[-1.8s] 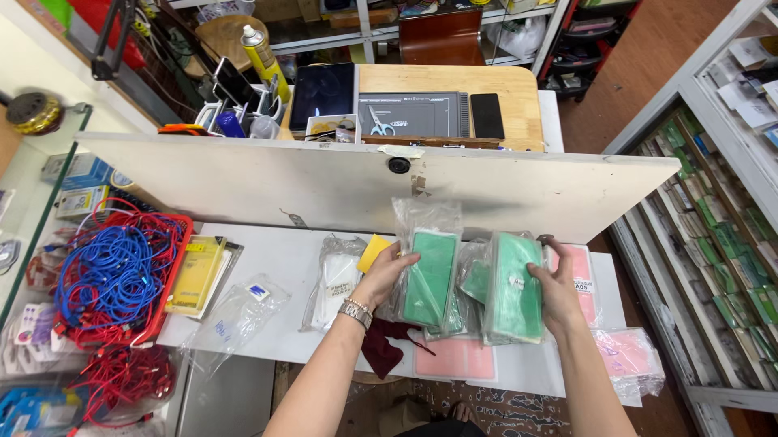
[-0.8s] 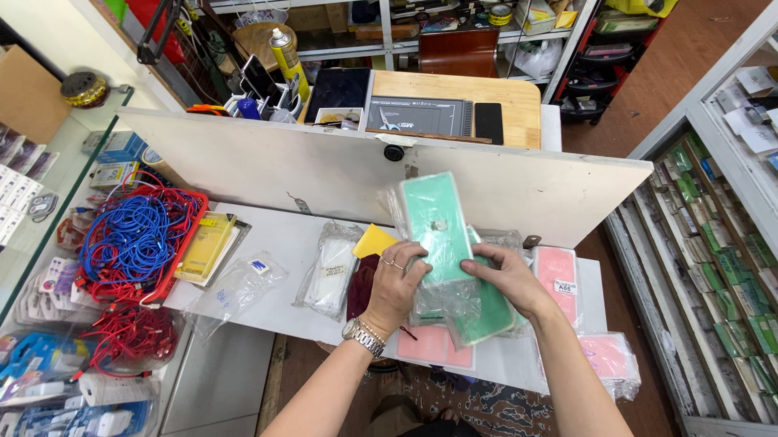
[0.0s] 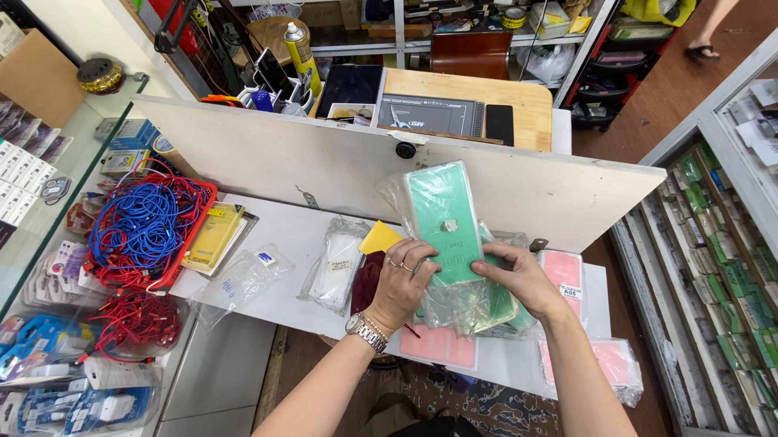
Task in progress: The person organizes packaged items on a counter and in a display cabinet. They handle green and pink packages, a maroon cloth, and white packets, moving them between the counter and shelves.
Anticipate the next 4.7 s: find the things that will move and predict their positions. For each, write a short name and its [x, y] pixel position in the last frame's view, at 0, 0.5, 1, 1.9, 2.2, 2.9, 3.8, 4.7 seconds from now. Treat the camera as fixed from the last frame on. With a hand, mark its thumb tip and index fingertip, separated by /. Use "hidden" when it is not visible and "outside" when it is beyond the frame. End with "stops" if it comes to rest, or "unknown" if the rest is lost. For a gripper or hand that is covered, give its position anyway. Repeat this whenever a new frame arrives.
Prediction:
green screen protector pack in loose clear bag: [445, 226] [397, 230] [320, 272] [313, 291] [316, 288] [314, 301] [310, 360] outside
green screen protector pack with small white label: [489, 301] [442, 294] [403, 265] [340, 276] [338, 271] [329, 278] [325, 296] [322, 392]
left hand: [432, 271]/[434, 267] [388, 275]/[389, 271] [306, 253]/[291, 241] [299, 261]/[296, 245] [296, 257]/[296, 247] [299, 260]/[294, 252] [261, 341]/[261, 323] outside
right hand: [475, 268]/[469, 258] [430, 267]/[424, 257] [394, 243]/[388, 232] [329, 254]/[328, 237] [321, 252]/[327, 230] [323, 264]/[336, 243] [310, 275]/[306, 285] [286, 384]/[289, 391]

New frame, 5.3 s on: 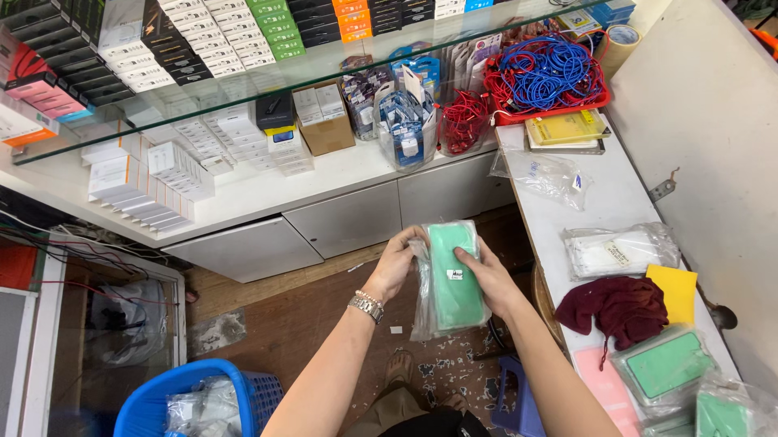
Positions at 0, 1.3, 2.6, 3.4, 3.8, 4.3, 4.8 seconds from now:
green screen protector pack with small white label: [455, 276] [459, 249] [509, 238] [510, 241] [532, 240] [561, 239] [569, 252]
white packet in clear bag: [617, 252] [617, 252] [594, 249] [565, 214] [530, 193] stops
maroon cloth: [614, 310] [614, 310] [614, 310] [614, 310] [603, 284] [633, 255] [700, 313]
left hand: [421, 246]/[428, 244] [457, 217]/[456, 217] [518, 219]/[510, 207] [524, 215]/[519, 209] [546, 219]/[546, 215] [610, 228]/[612, 249] [626, 274]/[619, 302]
right hand: [457, 250]/[457, 234] [463, 242]/[487, 216] [540, 267]/[558, 244] [563, 229]/[589, 225] [585, 257]/[628, 249] [617, 271]/[651, 275] [676, 324]/[697, 337]

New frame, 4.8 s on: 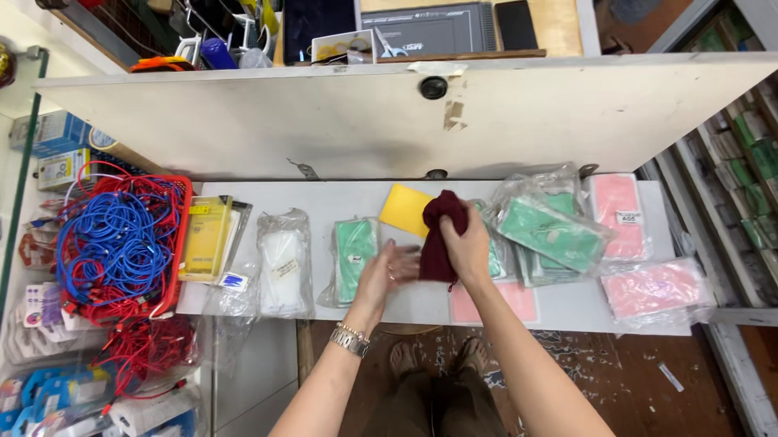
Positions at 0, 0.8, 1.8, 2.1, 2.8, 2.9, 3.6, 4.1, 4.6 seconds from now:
stack of green screen protectors: [550, 234] [532, 240] [529, 239] [480, 248] [466, 253] [464, 252] [454, 254] [488, 265] [490, 273]
clear plastic bag with handwritten marking: [547, 232] [530, 236] [530, 234] [480, 243] [466, 248] [464, 247] [454, 249] [490, 262] [495, 268]
green screen protector pack marked P7: [557, 204] [557, 204] [557, 204] [557, 229] [577, 223] [619, 220] [551, 230] [511, 214] [511, 214]
left hand: [390, 243]/[414, 250] [490, 256]/[493, 259] [477, 250]/[472, 247] [464, 251]/[459, 244] [451, 258]/[445, 249] [449, 257]/[445, 249] [438, 258]/[431, 248] [471, 268]/[467, 257] [471, 278]/[466, 264]
right hand: [444, 218]/[457, 203] [546, 254]/[562, 235] [516, 265]/[528, 238] [547, 243]/[565, 229] [600, 225]/[601, 223] [640, 228]/[642, 225] [572, 229]/[571, 225] [534, 207]/[525, 205] [521, 243]/[511, 227]

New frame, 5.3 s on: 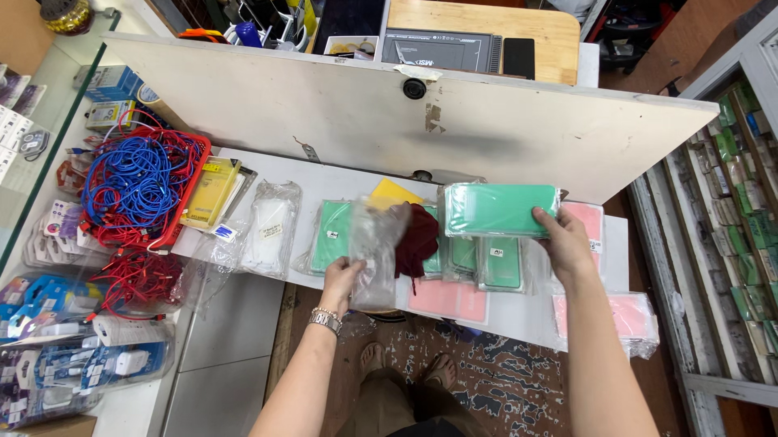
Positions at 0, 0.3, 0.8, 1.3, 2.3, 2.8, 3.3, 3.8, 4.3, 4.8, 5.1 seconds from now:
stack of green screen protectors: [501, 210] [459, 225] [436, 226] [444, 225] [428, 219] [437, 219] [445, 220] [449, 219] stops
clear plastic bag with handwritten marking: [374, 254] [365, 243] [372, 223] [375, 219] [359, 229] stops
left hand: [364, 260]/[361, 258] [359, 250]/[359, 247] [381, 233]/[381, 233] [382, 236]/[376, 229] [427, 220]/[447, 223] [417, 212]/[440, 214] [427, 214]/[447, 214] [426, 211]/[451, 216] [418, 206]/[448, 205] [422, 208]/[452, 209] [425, 208]/[455, 211]
right hand: [539, 211]/[535, 206] [487, 230]/[491, 228] [373, 277]/[383, 220] [419, 240]/[429, 206] [452, 218]/[464, 199] [451, 228]/[452, 200] [459, 231]/[459, 200] [460, 231]/[461, 201] [461, 232]/[461, 199] stops

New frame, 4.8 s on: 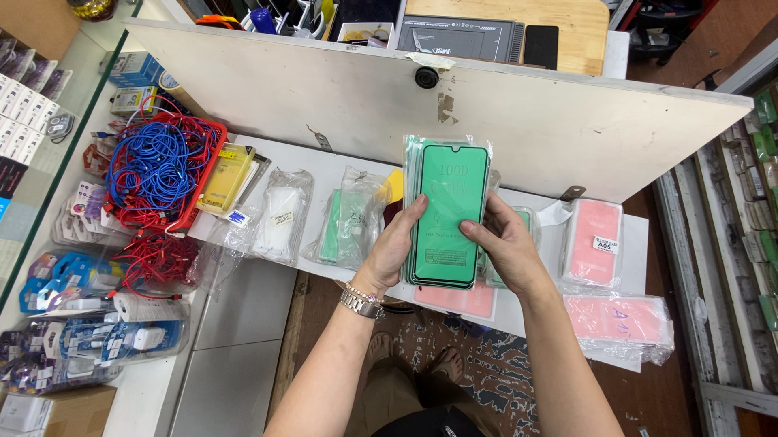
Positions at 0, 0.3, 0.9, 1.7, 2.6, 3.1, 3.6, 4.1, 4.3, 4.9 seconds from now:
stack of green screen protectors: [450, 214] [450, 214] [456, 213] [437, 224] [447, 168] [394, 169] [319, 182] [233, 301] [200, 345] [172, 431]
clear plastic bag with handwritten marking: [357, 217] [357, 217] [357, 217] [357, 217] [365, 234] [345, 235] [280, 248] [119, 393] outside outside
left hand: [419, 198]/[452, 200] [422, 197]/[454, 202] [434, 201]/[455, 205] [425, 237]/[419, 206] [376, 188]/[364, 197] [353, 215]/[354, 216] [284, 255]/[277, 262] [210, 333]/[208, 340] [187, 377]/[178, 382] outside
right hand: [460, 225]/[466, 188] [464, 226]/[468, 187] [468, 222]/[468, 191] [433, 234]/[441, 215] [449, 176]/[458, 167] [403, 171]/[405, 168] [333, 192]/[334, 184] [246, 305]/[244, 297] [223, 337]/[221, 326] [204, 417]/[189, 415]

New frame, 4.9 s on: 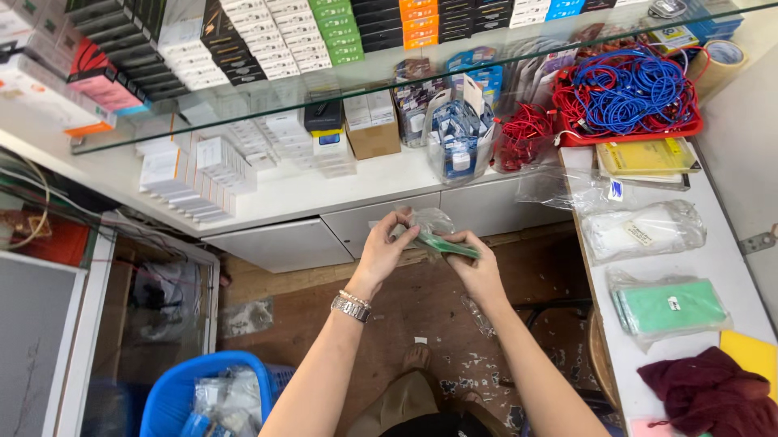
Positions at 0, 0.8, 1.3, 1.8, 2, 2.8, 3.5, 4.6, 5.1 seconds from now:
stack of green screen protectors: [447, 245] [515, 254] [526, 252] [530, 256] [553, 269] [760, 353] outside outside outside
clear plastic bag with handwritten marking: [423, 231] [497, 253] [520, 257] [533, 257] [559, 267] outside outside outside outside
left hand: [419, 230]/[414, 228] [489, 234]/[487, 236] [495, 234]/[494, 227] [512, 268]/[510, 269] [531, 273]/[526, 268] [747, 330]/[741, 335] outside outside outside
right hand: [447, 257]/[445, 245] [524, 267]/[520, 256] [528, 262]/[525, 247] [527, 267]/[532, 255] [554, 280]/[564, 266] [756, 366]/outside outside outside outside

